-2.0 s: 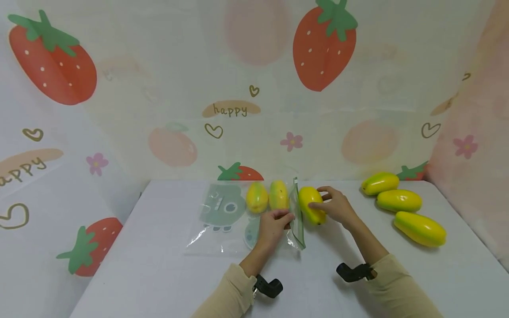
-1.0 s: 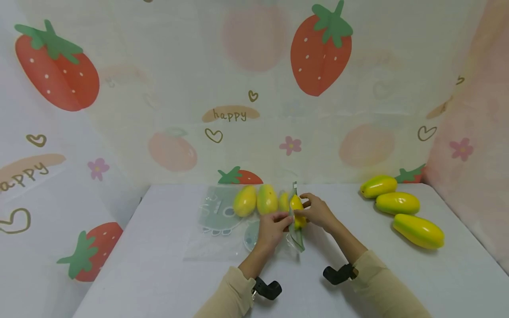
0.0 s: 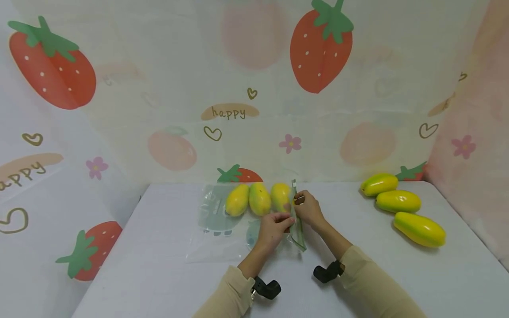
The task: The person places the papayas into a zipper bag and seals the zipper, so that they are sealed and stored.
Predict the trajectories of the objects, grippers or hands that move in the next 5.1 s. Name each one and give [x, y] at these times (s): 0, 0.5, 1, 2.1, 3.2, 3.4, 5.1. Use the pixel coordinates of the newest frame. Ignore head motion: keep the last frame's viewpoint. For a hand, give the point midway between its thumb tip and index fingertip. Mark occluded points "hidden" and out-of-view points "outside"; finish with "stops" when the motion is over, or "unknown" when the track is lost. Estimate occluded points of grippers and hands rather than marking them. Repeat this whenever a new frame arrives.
right hand: [285, 199] [285, 201] [295, 198] [347, 193] [385, 206] [389, 207] [406, 222]

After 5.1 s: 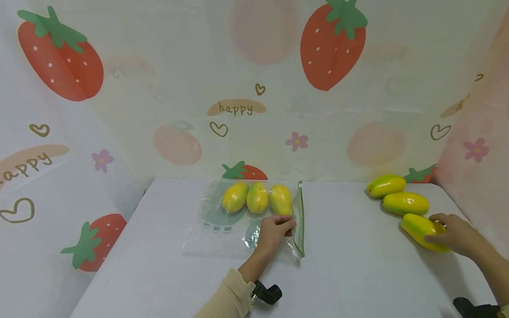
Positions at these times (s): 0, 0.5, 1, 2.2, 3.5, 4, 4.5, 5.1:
yellow-green papaya: [425, 232] [424, 232] [422, 232] [389, 221] [347, 207] [328, 206] [315, 210] [304, 208]

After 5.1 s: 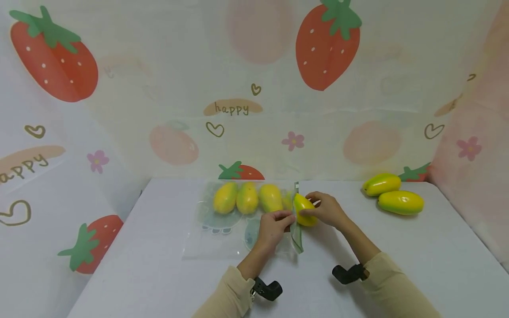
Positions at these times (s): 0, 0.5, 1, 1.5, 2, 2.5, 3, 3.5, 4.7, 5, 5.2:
yellow-green papaya: [271, 199] [266, 199] [262, 199] [257, 199] stops
yellow-green papaya: [301, 208] [290, 204] [284, 198] [279, 199] stops
yellow-green papaya: [247, 199] [242, 200] [239, 199] [234, 199] stops
yellow-green papaya: [225, 198] [220, 200] [216, 200] [211, 201] stops
right hand: [296, 201] [292, 200] [291, 199] [290, 199] [294, 199] [310, 191] [333, 184] [362, 179] [387, 196] stops

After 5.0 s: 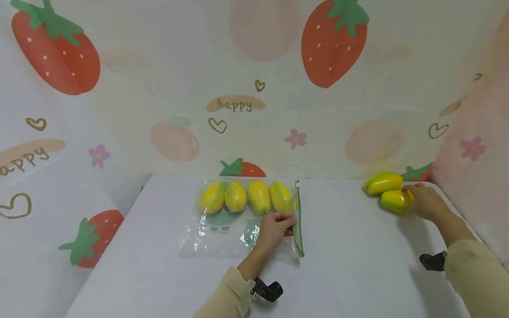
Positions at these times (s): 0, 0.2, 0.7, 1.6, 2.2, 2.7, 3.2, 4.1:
yellow-green papaya: [399, 201] [399, 202] [399, 203] [383, 214] [366, 219] [350, 217] [331, 220] [302, 226]
right hand: [392, 197] [392, 198] [391, 200] [374, 210] [358, 212] [343, 211] [325, 212] [294, 218]

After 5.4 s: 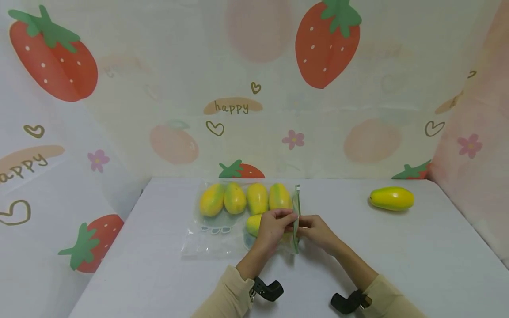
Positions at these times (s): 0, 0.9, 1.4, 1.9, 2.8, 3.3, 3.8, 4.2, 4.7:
right hand: [285, 221] [310, 204] [331, 193] [350, 186] [368, 181] [375, 186] [379, 192] [382, 194] [384, 194]

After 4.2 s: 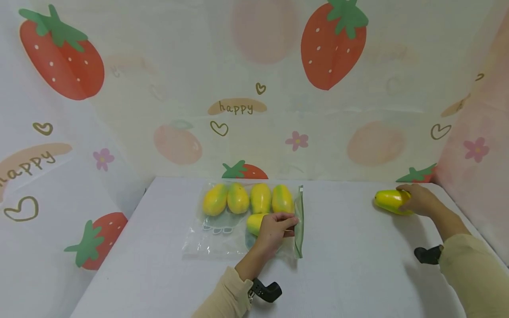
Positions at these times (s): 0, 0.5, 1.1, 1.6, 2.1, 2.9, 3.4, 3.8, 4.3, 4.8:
yellow-green papaya: [395, 202] [395, 202] [390, 204] [383, 206] [377, 210] [362, 212] [352, 214] [342, 217] [327, 222] [316, 224]
right hand: [386, 197] [388, 197] [384, 202] [375, 203] [369, 205] [356, 206] [346, 209] [335, 212] [321, 216] [311, 219]

